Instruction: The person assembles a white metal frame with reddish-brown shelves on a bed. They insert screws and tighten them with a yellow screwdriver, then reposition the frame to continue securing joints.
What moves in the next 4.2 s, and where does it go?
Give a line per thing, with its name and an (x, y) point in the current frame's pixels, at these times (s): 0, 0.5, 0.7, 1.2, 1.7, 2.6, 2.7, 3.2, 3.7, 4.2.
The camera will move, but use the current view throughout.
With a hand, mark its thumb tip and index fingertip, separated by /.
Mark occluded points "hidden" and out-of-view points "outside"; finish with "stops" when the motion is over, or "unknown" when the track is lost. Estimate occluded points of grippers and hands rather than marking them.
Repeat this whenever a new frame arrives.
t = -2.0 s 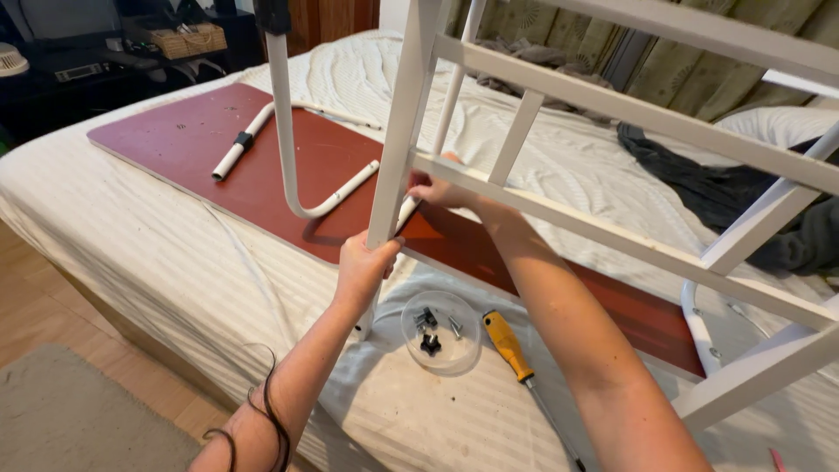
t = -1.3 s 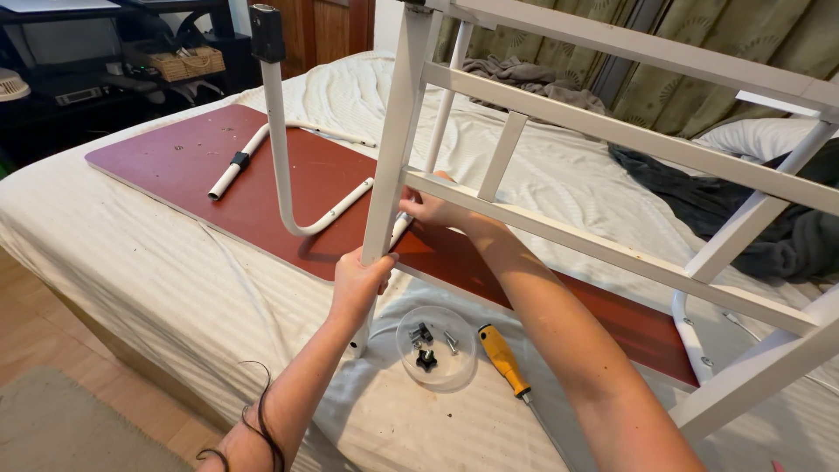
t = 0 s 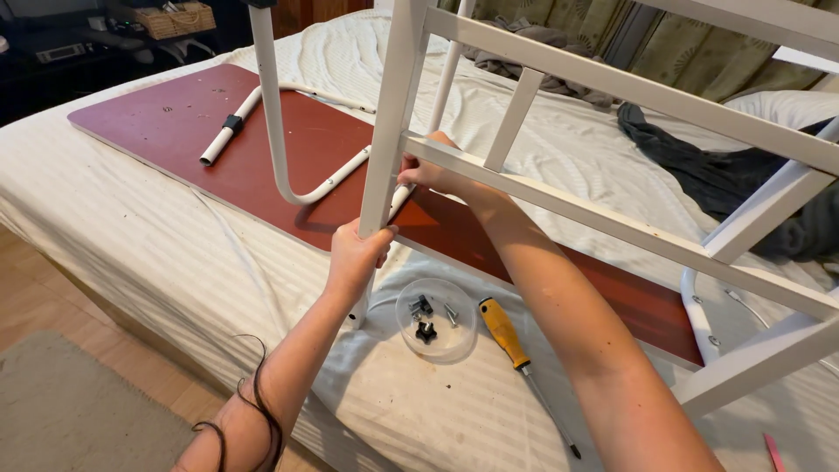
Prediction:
small silver screw: (414, 309) (414, 309) (414, 309) (414, 309) (413, 269) (410, 195) (410, 186) (394, 196) hidden hidden
right hand: (404, 179)/(406, 172) (403, 173)/(411, 165) (413, 168)/(419, 154) (430, 298)/(423, 297) (416, 307)/(415, 304) (421, 224)/(416, 213) (412, 194)/(406, 187) (392, 191)/(385, 183) (390, 203)/(382, 194) (386, 202)/(381, 196)

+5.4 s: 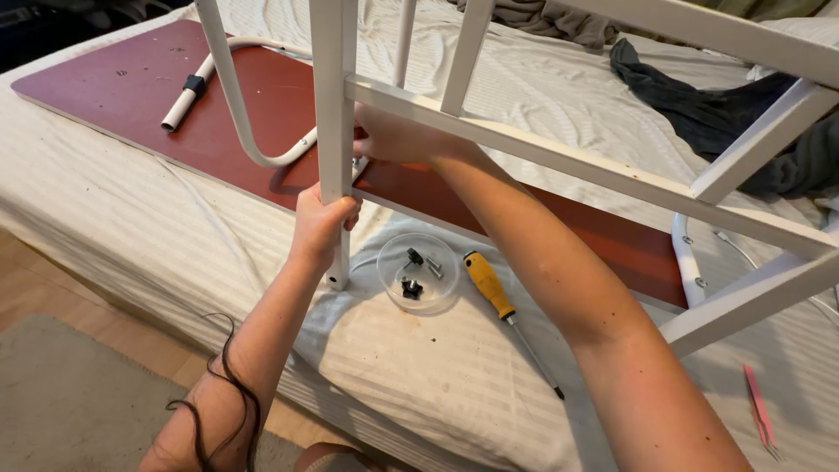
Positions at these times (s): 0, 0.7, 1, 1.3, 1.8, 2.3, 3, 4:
right hand: (350, 152)/(350, 143) (353, 152)/(350, 140) (350, 158)/(347, 147) (359, 156)/(356, 147) (350, 159)/(352, 151) (344, 147)/(343, 141) (378, 196)/(365, 161) (338, 159)/(339, 151)

